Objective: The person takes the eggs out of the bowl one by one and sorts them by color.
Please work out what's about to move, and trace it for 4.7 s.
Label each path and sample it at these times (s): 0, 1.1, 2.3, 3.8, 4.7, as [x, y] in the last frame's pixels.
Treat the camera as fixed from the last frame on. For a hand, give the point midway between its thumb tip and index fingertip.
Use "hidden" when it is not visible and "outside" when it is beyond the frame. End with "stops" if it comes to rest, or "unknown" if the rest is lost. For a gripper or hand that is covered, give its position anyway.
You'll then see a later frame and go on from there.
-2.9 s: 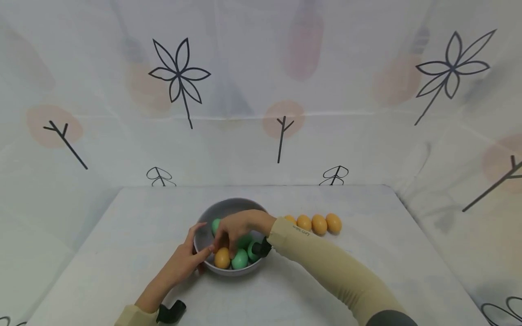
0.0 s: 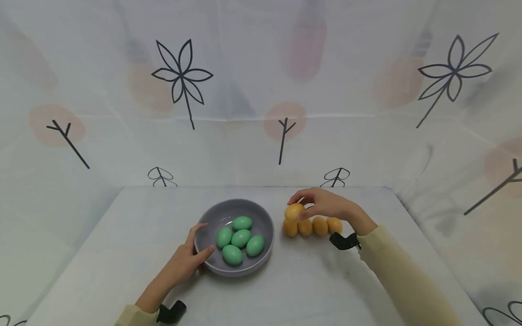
orange egg: [294, 213] [344, 208] [349, 223] stops
right hand: [301, 213] [350, 207] [354, 224] [355, 210] [296, 207]

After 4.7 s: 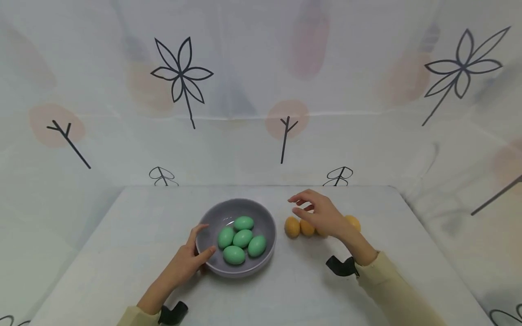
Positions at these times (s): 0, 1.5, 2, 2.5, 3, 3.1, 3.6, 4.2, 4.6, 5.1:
green egg: [243, 224] [243, 224] [243, 224] [242, 226] [242, 226] [242, 225] [241, 224] [250, 211] [265, 211] [280, 211]
right hand: [298, 207] [240, 214] [246, 225] [246, 230] [246, 230] [246, 229] [244, 226] [253, 213] [267, 209] [284, 211]

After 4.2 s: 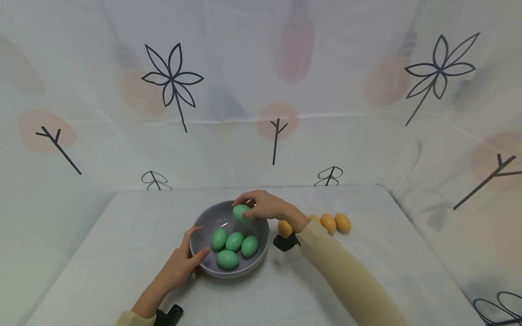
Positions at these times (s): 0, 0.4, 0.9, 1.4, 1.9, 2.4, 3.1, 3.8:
green egg: [242, 212] [257, 211] [272, 211] [279, 217] [287, 239] [289, 251] [290, 256] [292, 254]
right hand: [245, 213] [260, 209] [276, 210] [285, 220] [293, 241] [296, 252] stops

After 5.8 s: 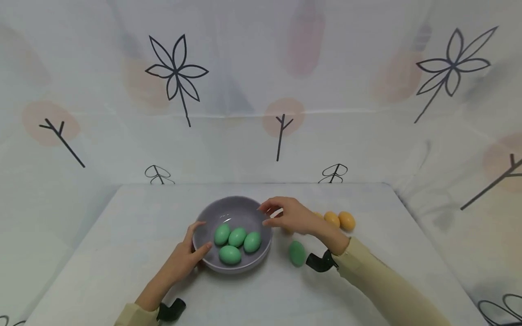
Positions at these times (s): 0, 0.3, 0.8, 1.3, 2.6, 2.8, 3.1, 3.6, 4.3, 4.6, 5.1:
green egg: [237, 236] [237, 236] [237, 236] [236, 237] [238, 230] [241, 228] [246, 229] [261, 228] [298, 229] [310, 233] [317, 246]
right hand: [268, 219] [251, 224] [237, 234] [241, 239] [243, 231] [245, 230] [251, 231] [265, 231] [303, 229] [315, 234] [320, 246]

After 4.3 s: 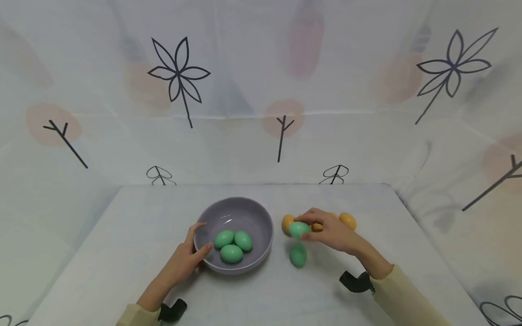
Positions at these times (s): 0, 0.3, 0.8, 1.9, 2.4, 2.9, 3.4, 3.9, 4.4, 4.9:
green egg: [299, 230] [311, 234] [318, 247] [318, 253] stops
right hand: [304, 230] [317, 235] [321, 246] [326, 254] [319, 254] [319, 252] [321, 252] [313, 232] [279, 220] [251, 223]

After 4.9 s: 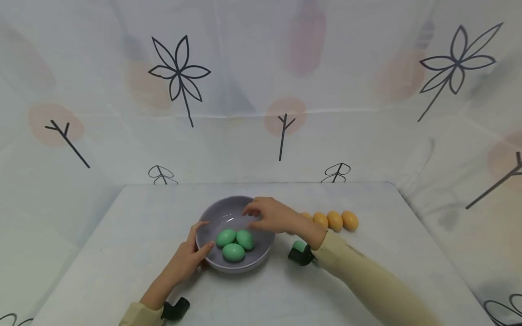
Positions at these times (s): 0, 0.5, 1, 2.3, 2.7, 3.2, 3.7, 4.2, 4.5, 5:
green egg: [226, 238] [226, 238] [225, 238] [225, 233] [228, 222] [248, 213] [277, 214] [316, 224] [329, 235] [338, 246]
right hand: [252, 222] [231, 220] [225, 233] [228, 233] [233, 224] [252, 215] [284, 214] [323, 225] [337, 235] [345, 244]

